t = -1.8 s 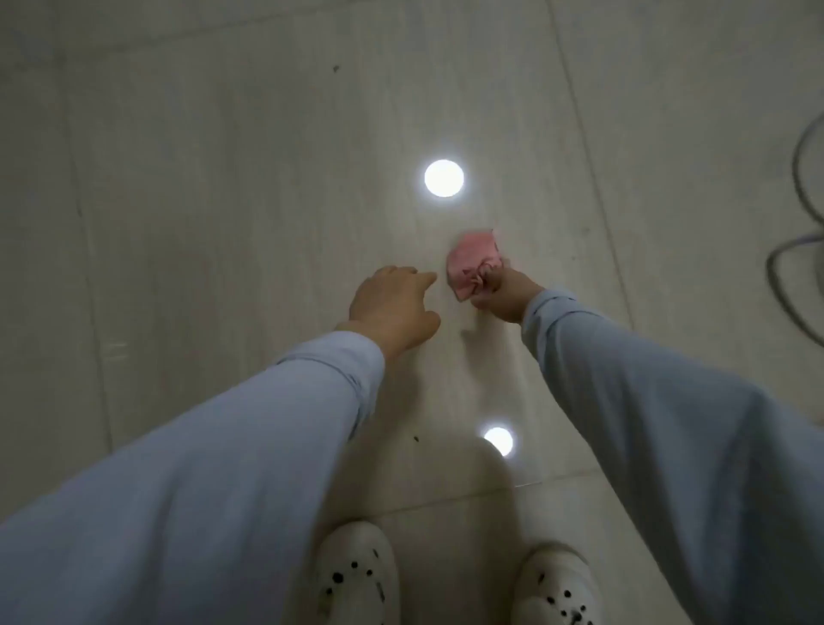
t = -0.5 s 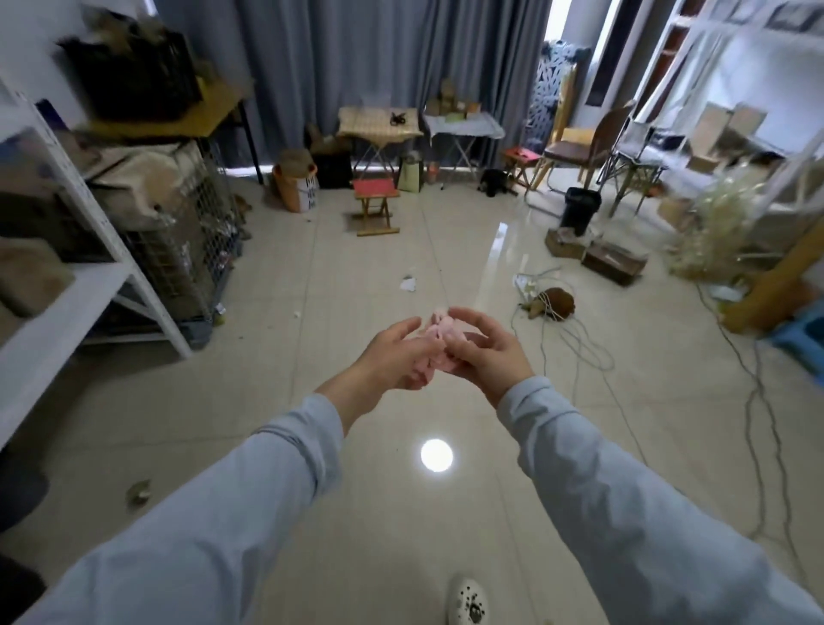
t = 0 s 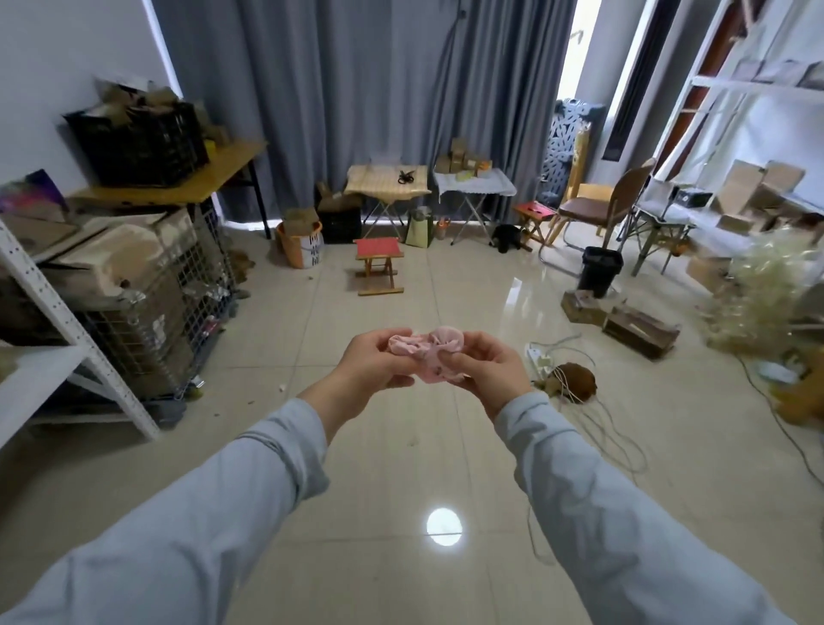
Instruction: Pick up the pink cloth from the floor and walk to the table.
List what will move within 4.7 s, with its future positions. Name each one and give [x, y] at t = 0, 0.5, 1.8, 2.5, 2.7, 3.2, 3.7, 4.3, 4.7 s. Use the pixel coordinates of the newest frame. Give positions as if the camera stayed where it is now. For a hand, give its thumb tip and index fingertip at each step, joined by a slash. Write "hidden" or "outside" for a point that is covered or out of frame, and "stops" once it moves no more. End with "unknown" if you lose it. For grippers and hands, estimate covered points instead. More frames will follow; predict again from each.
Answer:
pink cloth: [430, 353] [422, 248] [478, 152] [455, 129] [448, 125] [427, 124] [400, 130] [388, 139] [388, 157]
left hand: [422, 366]/[417, 337] [410, 255]/[410, 243] [480, 153]/[477, 149] [456, 129]/[452, 127] [449, 126]/[444, 124] [427, 125]/[423, 124] [399, 129]/[397, 129] [386, 138]/[385, 140] [384, 159]/[386, 159]
right hand: [441, 359]/[444, 344] [423, 255]/[425, 245] [480, 155]/[479, 153] [457, 130]/[456, 129] [450, 125]/[450, 122] [427, 123]/[427, 121] [402, 130]/[400, 130] [387, 138]/[387, 139] [388, 158]/[389, 156]

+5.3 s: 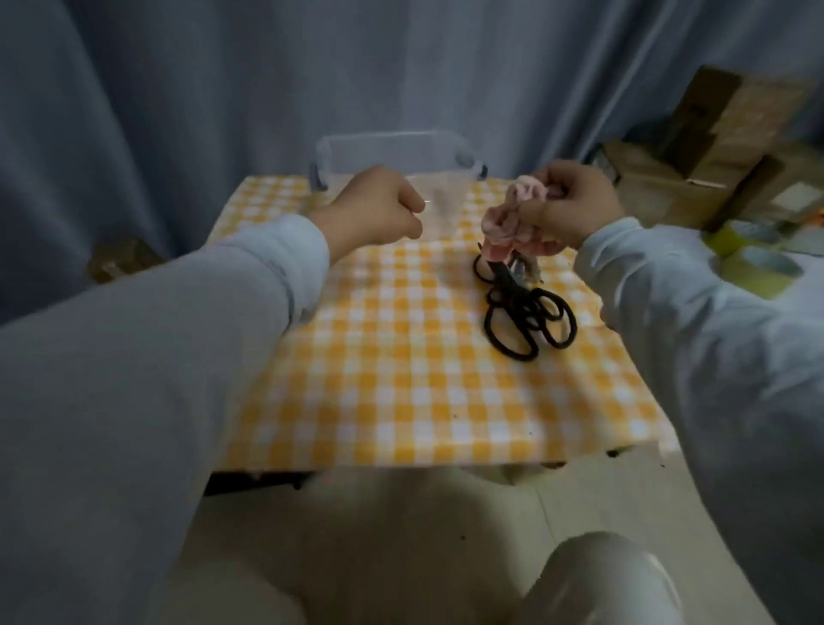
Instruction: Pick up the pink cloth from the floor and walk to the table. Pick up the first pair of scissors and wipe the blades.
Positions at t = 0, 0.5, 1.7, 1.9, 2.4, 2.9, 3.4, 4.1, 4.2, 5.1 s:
pink cloth: [512, 222] [636, 365] [461, 328] [410, 322] [501, 335] [491, 417] [489, 438] [525, 399] [502, 383] [418, 421]
large black loop-handled scissors: [518, 307] [518, 307] [411, 253] [350, 236] [411, 290] [417, 332] [401, 343] [368, 380] [382, 389] [388, 418]
left hand: [422, 226]/[425, 204] [475, 344]/[473, 315] [402, 249]/[408, 270] [334, 236]/[352, 260] [397, 299]/[399, 318] [331, 344]/[367, 350] [320, 353]/[350, 371] [377, 388]/[356, 377] [392, 402]/[367, 389] [396, 446]/[393, 432]
right hand: [518, 205]/[525, 197] [690, 339]/[658, 342] [471, 275]/[469, 294] [411, 267]/[409, 286] [497, 295]/[488, 303] [490, 367]/[482, 374] [488, 382]/[473, 376] [527, 395]/[526, 349] [493, 401]/[511, 345] [411, 442]/[399, 389]

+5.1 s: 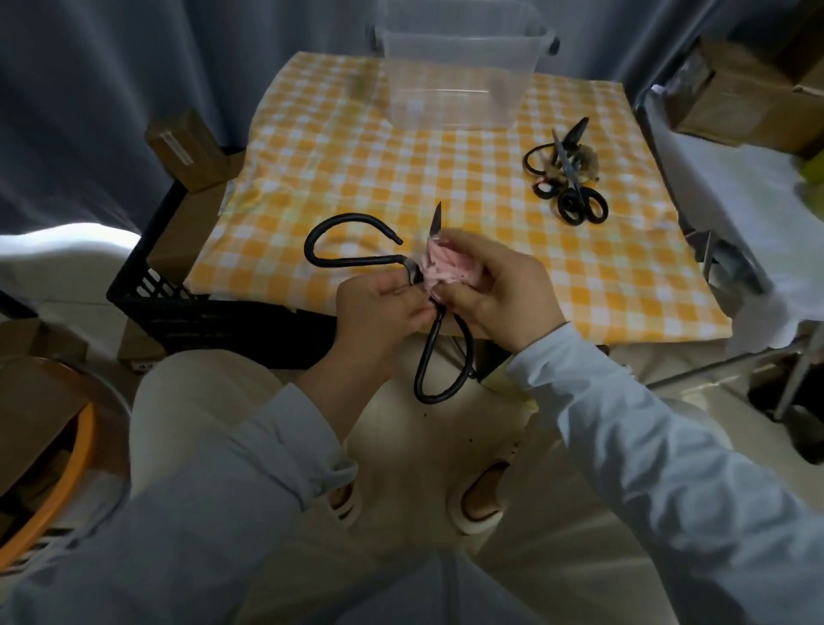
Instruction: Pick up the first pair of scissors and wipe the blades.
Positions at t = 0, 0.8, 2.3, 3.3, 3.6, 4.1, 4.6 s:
pink cloth: [449, 265] [437, 273] [442, 257] [448, 184] [466, 193] [468, 202] [448, 202]
large black loop-handled scissors: [420, 273] [425, 274] [433, 265] [429, 193] [457, 197] [449, 222] [435, 208]
left hand: [425, 293]/[423, 284] [438, 288]/[441, 281] [441, 282]/[439, 287] [430, 196]/[417, 192] [453, 197]/[459, 198] [439, 220]/[453, 224] [439, 212]/[459, 217]
right hand: [440, 284]/[435, 232] [437, 285]/[427, 272] [455, 275]/[446, 268] [459, 199]/[452, 195] [469, 203]/[459, 193] [464, 198]/[463, 200] [450, 199]/[444, 195]

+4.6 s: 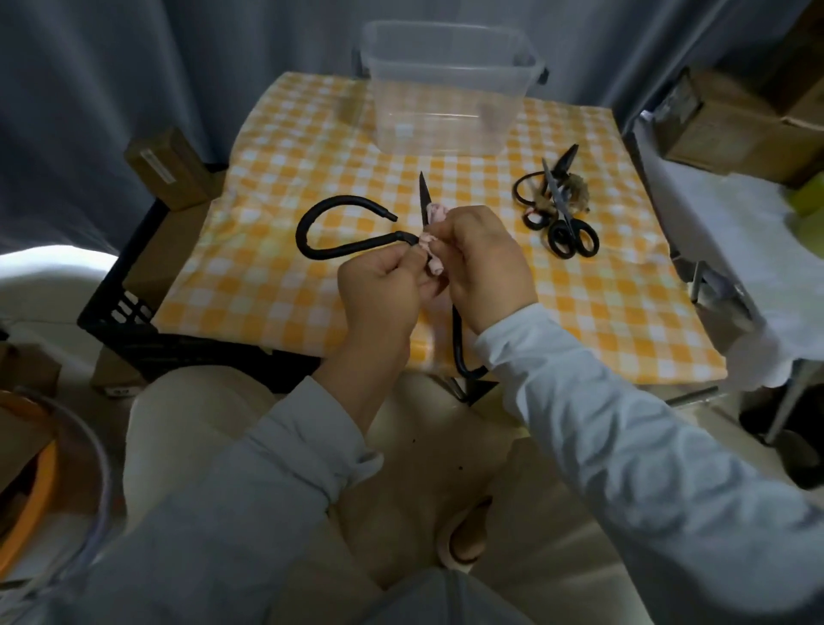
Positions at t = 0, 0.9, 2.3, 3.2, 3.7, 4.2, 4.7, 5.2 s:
pink cloth: [434, 241] [488, 263] [506, 277] [530, 282] [526, 287] [515, 281] [513, 276] [511, 248]
large black loop-handled scissors: [420, 249] [443, 268] [455, 269] [461, 267] [462, 272] [454, 265] [456, 258] [447, 258]
left hand: [424, 252]/[445, 260] [451, 284]/[449, 268] [456, 274]/[439, 254] [457, 271]/[453, 254] [458, 278]/[447, 260] [538, 272]/[477, 266] [471, 274]/[466, 281] [442, 253]/[433, 250]
right hand: [436, 239]/[429, 232] [460, 276]/[463, 253] [469, 277]/[484, 273] [491, 280]/[485, 260] [491, 286]/[480, 261] [482, 267]/[487, 267] [477, 260]/[485, 256] [492, 218]/[495, 221]

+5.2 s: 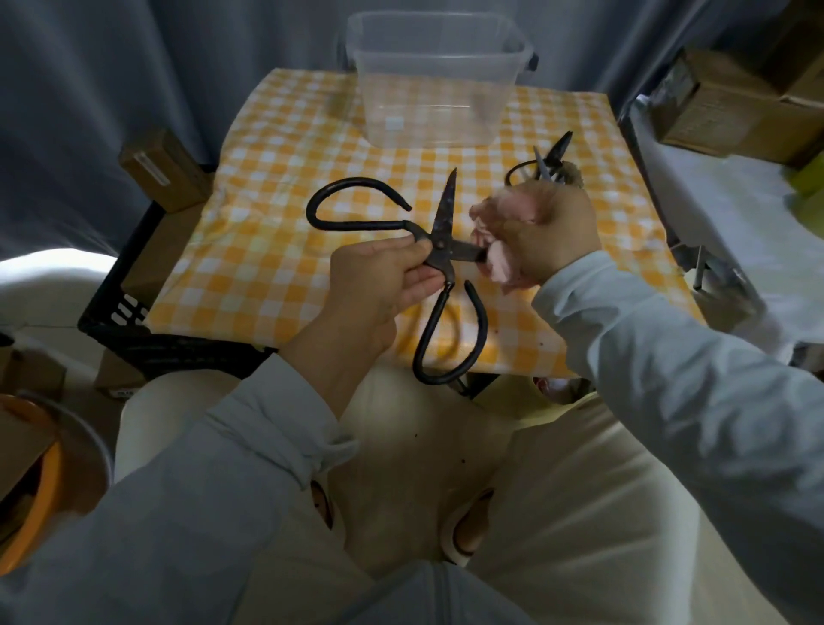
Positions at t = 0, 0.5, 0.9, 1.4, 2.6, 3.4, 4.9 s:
pink cloth: [500, 238] [464, 259] [494, 251] [500, 265] [490, 258] [488, 266] [490, 279]
left hand: [429, 245]/[421, 243] [417, 228]/[419, 229] [423, 226]/[427, 231] [438, 242]/[434, 240] [445, 249]/[434, 237] [443, 250]/[437, 234] [450, 262]/[446, 238]
right hand: [480, 208]/[483, 211] [472, 261]/[452, 248] [469, 227]/[464, 241] [473, 218]/[465, 242] [468, 234]/[474, 246] [479, 215]/[477, 248] [458, 258]/[465, 263]

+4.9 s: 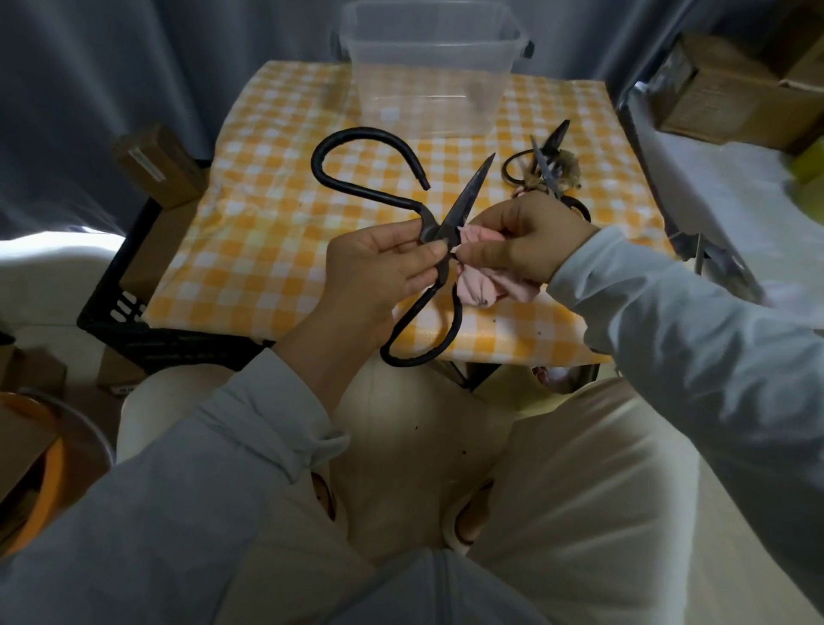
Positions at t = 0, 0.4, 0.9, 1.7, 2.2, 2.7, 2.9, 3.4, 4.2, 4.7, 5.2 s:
pink cloth: [487, 268] [509, 274] [518, 283] [525, 284] [532, 229] [503, 181] [497, 213] [493, 212] [510, 209] [467, 256] [465, 269]
large black loop-handled scissors: [439, 238] [435, 233] [431, 233] [431, 230] [410, 212] [418, 224] [420, 224] [426, 226] [419, 220] [429, 220] [431, 222]
left hand: [446, 251]/[441, 227] [444, 240]/[442, 217] [435, 238]/[431, 216] [434, 235]/[427, 215] [409, 215]/[408, 195] [420, 227]/[414, 204] [423, 230]/[420, 208] [432, 229]/[427, 208] [426, 226]/[421, 205] [433, 222]/[427, 199] [438, 227]/[430, 206]
right hand: [454, 248]/[462, 253] [470, 248]/[480, 260] [477, 261]/[486, 270] [478, 256]/[494, 266] [510, 179]/[493, 169] [505, 189]/[491, 160] [483, 206]/[484, 183] [490, 195]/[505, 197] [521, 173]/[483, 168] [479, 223]/[458, 205] [445, 227]/[443, 237]

